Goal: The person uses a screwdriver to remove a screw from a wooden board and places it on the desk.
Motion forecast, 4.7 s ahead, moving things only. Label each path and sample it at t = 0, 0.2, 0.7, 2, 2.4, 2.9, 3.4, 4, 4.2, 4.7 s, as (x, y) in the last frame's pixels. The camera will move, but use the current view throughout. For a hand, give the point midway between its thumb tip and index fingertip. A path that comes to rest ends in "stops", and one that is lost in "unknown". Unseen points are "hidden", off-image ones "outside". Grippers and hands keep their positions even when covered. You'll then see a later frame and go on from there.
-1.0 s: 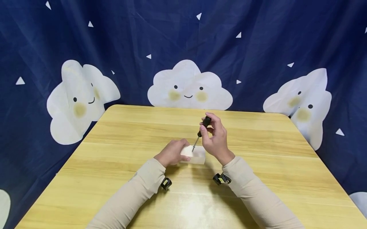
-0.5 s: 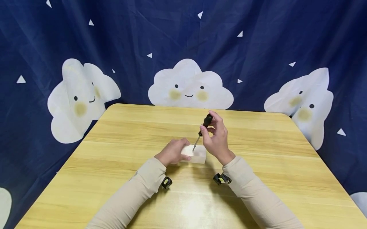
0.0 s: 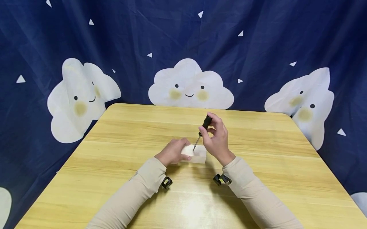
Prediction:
right hand: (203, 121) (203, 121) (204, 121) (205, 120) (204, 121) (206, 119) (206, 120) (208, 118) stops

